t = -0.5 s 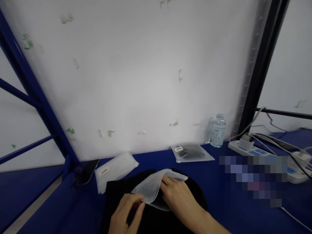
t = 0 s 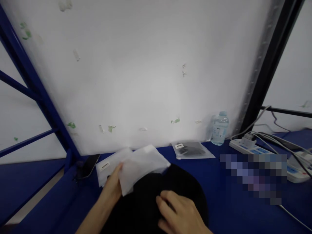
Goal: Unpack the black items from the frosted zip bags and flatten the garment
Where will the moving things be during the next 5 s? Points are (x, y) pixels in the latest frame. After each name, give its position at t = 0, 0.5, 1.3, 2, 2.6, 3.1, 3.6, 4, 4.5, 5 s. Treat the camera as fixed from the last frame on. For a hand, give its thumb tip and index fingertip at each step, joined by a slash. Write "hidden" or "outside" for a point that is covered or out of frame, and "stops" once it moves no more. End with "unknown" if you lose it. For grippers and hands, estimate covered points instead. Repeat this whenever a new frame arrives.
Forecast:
frosted zip bag: (134, 172) (117, 163) stops
black garment: (152, 200) (152, 200) (159, 205) (158, 205) (156, 205) (155, 213) (153, 208) (156, 199) (156, 197) (151, 198)
right hand: (160, 209)/(153, 201) (149, 229)/(152, 213) (190, 188)/(191, 174) (195, 176)/(196, 167) (209, 207)/(204, 211) (174, 196)/(173, 193) (160, 161)/(158, 159) (190, 186)/(182, 177) (174, 163)/(176, 165) (200, 157)/(194, 154)

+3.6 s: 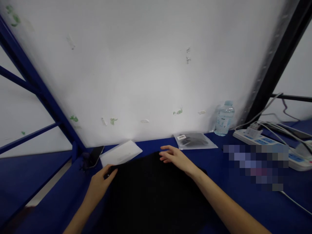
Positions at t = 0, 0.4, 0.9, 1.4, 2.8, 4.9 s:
frosted zip bag: (195, 141) (195, 141) (195, 141) (193, 140) (169, 180) (122, 154)
black garment: (156, 194) (160, 187) (159, 185) (154, 185) stops
left hand: (116, 170)/(117, 168) (131, 181)/(134, 165) (139, 194)/(141, 174) (138, 195)/(140, 175) (139, 194)/(146, 196) (104, 149)/(105, 146)
right hand: (162, 151)/(160, 150) (193, 174)/(185, 166) (177, 154)/(178, 155) (202, 147)/(197, 145) (159, 188)/(151, 187) outside/(149, 208)

